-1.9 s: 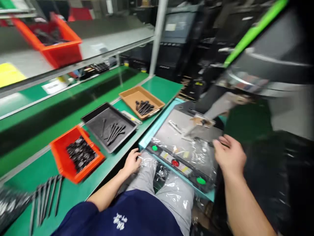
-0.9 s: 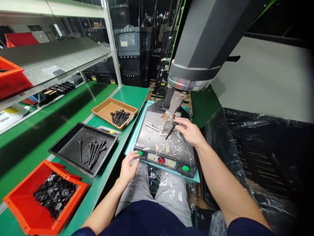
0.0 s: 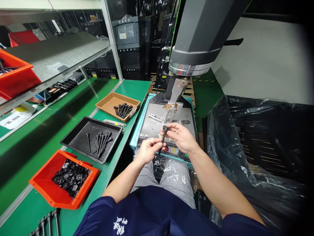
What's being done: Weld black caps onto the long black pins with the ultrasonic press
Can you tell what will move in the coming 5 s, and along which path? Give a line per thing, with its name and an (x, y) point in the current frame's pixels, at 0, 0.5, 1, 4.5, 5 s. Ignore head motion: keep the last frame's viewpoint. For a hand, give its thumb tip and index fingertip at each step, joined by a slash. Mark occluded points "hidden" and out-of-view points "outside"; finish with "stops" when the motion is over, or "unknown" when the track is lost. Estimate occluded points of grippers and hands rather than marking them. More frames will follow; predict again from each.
long black pin: (164, 136) (162, 136) (158, 135) (163, 148) (160, 150)
left hand: (163, 143)/(165, 142) (164, 147)/(162, 142) (159, 142)/(159, 139) (162, 151)/(159, 144) (159, 153)/(155, 142)
right hand: (166, 132)/(167, 127) (162, 132)/(166, 127) (158, 130)/(161, 124) (167, 149)/(170, 141) (158, 152)/(156, 151)

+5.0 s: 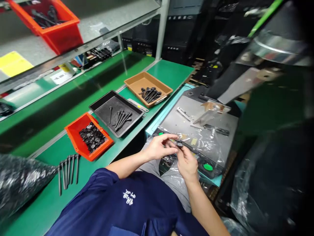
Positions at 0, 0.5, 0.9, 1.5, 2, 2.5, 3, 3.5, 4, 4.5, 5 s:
long black pin: (181, 147) (182, 155) (179, 156) (177, 159) (167, 156) (169, 158) (171, 152) (183, 148) (207, 131) (210, 112) (207, 111)
small black cap: hidden hidden hidden (91, 132) (162, 151) (165, 153) (170, 148) (187, 144) (216, 125) (218, 105) (217, 105)
left hand: (179, 151)/(178, 138) (97, 134)/(101, 131) (100, 142)/(101, 140) (93, 137)/(95, 135) (163, 159)/(161, 150) (167, 159)/(165, 152) (172, 151)/(171, 146) (189, 153)/(192, 142) (223, 129)/(215, 124) (219, 108)/(220, 103) (217, 104)/(220, 105)
right hand: (178, 149)/(174, 146) (176, 154)/(176, 154) (176, 156)/(174, 155) (173, 158)/(172, 157) (166, 160)/(164, 157) (168, 160)/(167, 165) (171, 155)/(169, 152) (187, 150)/(182, 149) (214, 135)/(213, 131) (213, 152)/(210, 147) (214, 159)/(210, 154)

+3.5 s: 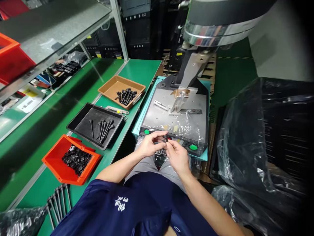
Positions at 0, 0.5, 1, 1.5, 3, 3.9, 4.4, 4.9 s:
long black pin: (166, 140) (181, 118) (180, 100) stops
small black cap: (166, 136) (185, 112) (182, 93) stops
clear plastic film sheet: (171, 146) (171, 146) (171, 146) (171, 146) (180, 115) (178, 108) (178, 109) (176, 112)
left hand: (168, 145)/(168, 134) (188, 114)/(182, 111) (182, 96)/(182, 91) (180, 93)/(183, 93) (167, 114)/(162, 115) (167, 79)/(163, 82) (165, 80)/(161, 81) (143, 132)/(137, 125)
right hand: (167, 143)/(164, 142) (184, 122)/(183, 117) (189, 135)/(188, 132) (193, 141)/(190, 137) (204, 103)/(208, 103) (204, 67)/(202, 69) (225, 84)/(227, 83) unknown

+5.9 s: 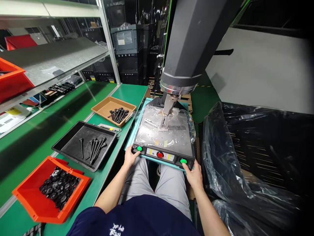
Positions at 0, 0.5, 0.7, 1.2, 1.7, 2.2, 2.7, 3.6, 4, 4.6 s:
long black pin: (164, 121) (164, 121) (164, 121) (164, 121) (164, 121) (164, 121) (164, 121) (167, 117) (170, 140) (160, 150)
small black cap: (168, 112) (168, 112) (168, 112) (168, 112) (168, 112) (168, 112) (168, 112) (171, 111) (170, 130) (160, 139)
clear plastic film sheet: (164, 129) (164, 129) (164, 129) (163, 131) (165, 142) (161, 171) (160, 167) stops
left hand: (139, 152)/(134, 144) (139, 151)/(134, 144) (137, 148)/(134, 144) (136, 142)/(134, 143) (128, 154)/(126, 156) (129, 175)/(127, 178) (132, 164)/(131, 158) (169, 112)/(168, 113) (169, 129)/(168, 127) (160, 143)/(159, 140)

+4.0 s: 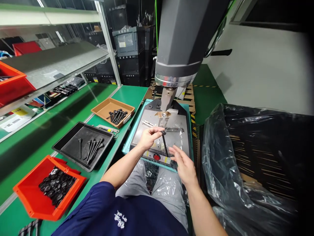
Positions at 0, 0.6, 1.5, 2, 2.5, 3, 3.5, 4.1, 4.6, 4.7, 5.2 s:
long black pin: (165, 143) (151, 153) (146, 152) (147, 152) (149, 151) (158, 148) (162, 143) (163, 141) (165, 121) (163, 120) (163, 118)
small black cap: (163, 132) (153, 142) (148, 141) (148, 140) (149, 140) (158, 139) (161, 134) (163, 130) (164, 115) (163, 114) (164, 113)
left hand: (162, 132)/(162, 130) (152, 146)/(152, 142) (147, 146)/(147, 142) (147, 145)/(145, 141) (150, 145)/(147, 140) (159, 145)/(156, 139) (165, 138)/(160, 135) (166, 131)/(163, 128) (165, 117)/(165, 115) (164, 116)/(164, 114) (167, 117)/(164, 112)
right hand: (174, 153)/(172, 148) (151, 157)/(150, 157) (144, 157)/(145, 158) (144, 157)/(144, 158) (147, 156)/(146, 156) (158, 155)/(155, 154) (163, 150)/(160, 149) (166, 147)/(162, 147) (173, 156)/(169, 157) (174, 157)/(170, 157) (175, 158)/(172, 159)

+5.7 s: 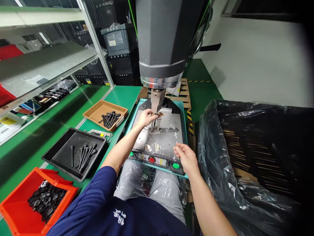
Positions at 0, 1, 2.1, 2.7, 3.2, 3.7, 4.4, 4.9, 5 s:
clear plastic film sheet: (150, 169) (150, 142) (156, 125) (145, 133) (145, 133) (145, 133) (145, 133) (146, 138) (146, 139)
left hand: (158, 116)/(154, 114) (140, 127)/(136, 129) (140, 108)/(138, 108) (125, 148)/(122, 142) (131, 152)/(123, 145) (130, 153)/(124, 147) (128, 150)/(124, 147) (121, 148)/(120, 149) (120, 150)/(118, 151)
right hand: (175, 146)/(176, 145) (171, 115)/(175, 116) unknown

